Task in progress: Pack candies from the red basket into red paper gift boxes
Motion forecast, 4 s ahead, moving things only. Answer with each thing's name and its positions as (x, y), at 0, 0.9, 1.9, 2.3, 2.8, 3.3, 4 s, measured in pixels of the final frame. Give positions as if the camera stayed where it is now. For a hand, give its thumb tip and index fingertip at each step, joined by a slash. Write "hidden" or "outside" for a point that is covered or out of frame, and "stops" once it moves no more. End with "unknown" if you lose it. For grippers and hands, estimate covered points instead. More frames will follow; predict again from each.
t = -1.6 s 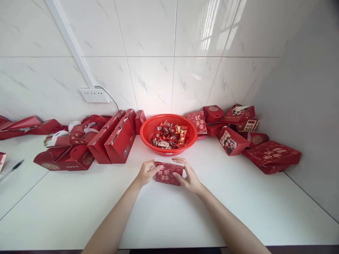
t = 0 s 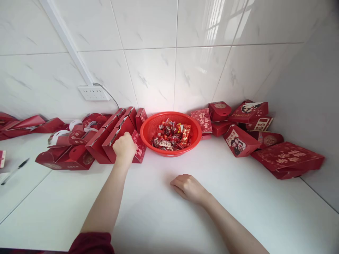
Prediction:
small red floral gift box: (138, 147) (138, 130) (138, 126) stops
red gift box with cartoon couple: (240, 142) (240, 142) (238, 140) (228, 153) (173, 181) (168, 181) (169, 186)
left hand: (131, 144)/(128, 141) (138, 125)/(133, 120) (181, 180)/(186, 168) (179, 180)/(183, 166) (164, 172)/(163, 168) (161, 165)/(161, 161) (161, 176)/(166, 180)
right hand: (175, 186)/(173, 188) (176, 183)/(174, 186) (241, 142)/(248, 135) (239, 164)/(251, 152) (181, 193)/(180, 173) (179, 183)/(180, 173) (178, 184)/(175, 176)

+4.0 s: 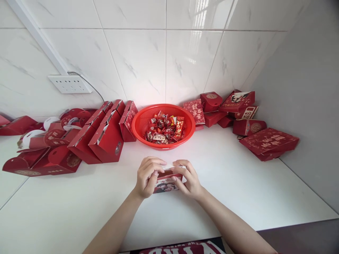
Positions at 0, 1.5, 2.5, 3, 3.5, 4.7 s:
red gift box with cartoon couple: (167, 181) (169, 183) (165, 174) (165, 175) (166, 177) (171, 166)
orange-red candy packet: hidden hidden hidden (160, 138) (165, 124) (171, 158)
left hand: (157, 171)/(163, 175) (152, 175)/(157, 181) (154, 176)/(157, 179) (154, 173)/(157, 177) (154, 166)/(158, 170) (164, 172)/(172, 154)
right hand: (175, 177)/(172, 170) (188, 165)/(179, 153) (166, 146)/(154, 135) (160, 138)/(162, 138) (170, 127)/(170, 131) (180, 154)/(170, 153)

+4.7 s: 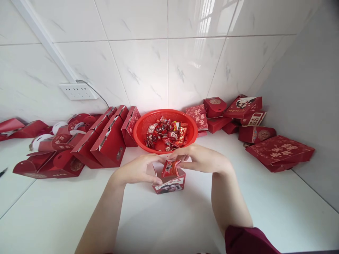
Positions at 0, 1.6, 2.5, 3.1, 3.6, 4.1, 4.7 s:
red gift box with cartoon couple: (169, 179) (175, 161) (174, 161) (173, 161) (172, 163) (173, 163) (170, 163)
dark red candy packet: hidden hidden hidden hidden (151, 137) (158, 126) (160, 144)
left hand: (163, 183)/(172, 164) (164, 129)/(163, 131) (160, 124)/(159, 125) (159, 124)/(158, 125) (160, 127)/(159, 129) (164, 124)/(160, 129) (157, 145)/(162, 143)
right hand: (180, 165)/(169, 164) (189, 148)/(192, 150) (187, 148)/(192, 150) (185, 148)/(188, 149) (183, 148)/(186, 148) (178, 141)/(181, 145) (169, 145)/(164, 149)

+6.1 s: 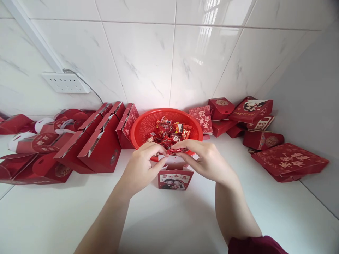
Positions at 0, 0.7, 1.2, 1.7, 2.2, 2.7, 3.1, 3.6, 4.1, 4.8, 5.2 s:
red gift box with cartoon couple: (174, 176) (175, 183) (168, 176) (169, 176) (169, 176) (170, 180) (170, 186) (173, 188) (173, 188) (176, 187) (170, 193)
dark red candy packet: (174, 151) (179, 174) hidden hidden hidden hidden hidden hidden hidden hidden hidden
small red and white wrapped candy: hidden hidden hidden hidden (168, 149) (173, 137) (172, 178) (181, 195) (181, 195) (181, 195) hidden
left hand: (167, 156)/(168, 157) (173, 195)/(176, 171) (161, 162)/(157, 175) (163, 162)/(159, 177) (165, 164)/(159, 177) (165, 165)/(155, 177) (167, 167)/(156, 176) (165, 170)/(160, 158) (150, 184)/(162, 165) (159, 187)/(154, 163) (148, 183)/(160, 172)
right hand: (180, 155)/(174, 151) (188, 170)/(180, 163) (182, 151)/(184, 158) (177, 147)/(167, 142) (172, 152)/(160, 149) (170, 138)/(171, 137) (178, 165)/(173, 161) (182, 182)/(184, 158) (197, 185)/(178, 173) (200, 180)/(180, 165) (188, 193)/(178, 172)

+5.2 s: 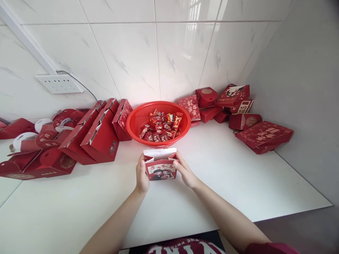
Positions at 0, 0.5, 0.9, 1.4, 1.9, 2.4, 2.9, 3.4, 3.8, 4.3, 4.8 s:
red gift box with cartoon couple: (161, 166) (163, 171) (159, 173) (160, 175) (141, 167) (118, 149) (119, 143) stops
large red floral gift box: (264, 135) (264, 135) (264, 135) (264, 135) (264, 135) (264, 135) (264, 135) (264, 135) (264, 135) (264, 135) (254, 117)
left hand: (142, 160)/(153, 152) (156, 162)/(157, 166) (157, 168)/(156, 164) (154, 163)/(152, 169) (128, 151)/(130, 157) (109, 149)/(109, 146) (123, 149)/(116, 151) (122, 148)/(100, 145) (158, 165)/(161, 161) (170, 174)/(173, 159) (170, 174)/(173, 160)
right hand: (174, 161)/(167, 149) (171, 161)/(167, 161) (170, 169)/(163, 165) (171, 165)/(163, 163) (178, 152)/(176, 148) (173, 163)/(169, 155) (167, 172)/(162, 164) (166, 174)/(161, 165) (194, 141)/(192, 139) (247, 136)/(240, 138) (234, 134)/(230, 141)

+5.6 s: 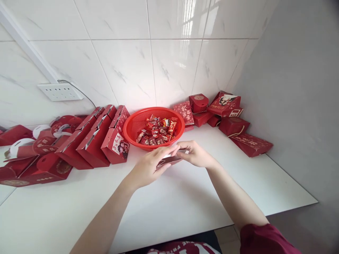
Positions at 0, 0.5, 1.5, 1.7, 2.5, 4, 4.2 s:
large red floral gift box: (171, 158) (167, 164) (158, 161) (157, 161) (156, 162) (157, 158) (157, 157)
left hand: (169, 162)/(175, 145) (165, 159)/(167, 142) (155, 167)/(160, 152) (154, 169)/(160, 153) (141, 158)/(154, 151) (143, 152)/(155, 149) (143, 152)/(155, 149)
right hand: (174, 154)/(172, 156) (169, 152)/(166, 155) (171, 151)/(165, 155) (166, 155)/(169, 158) (174, 152)/(165, 153) (171, 149)/(165, 149) (171, 149)/(165, 149)

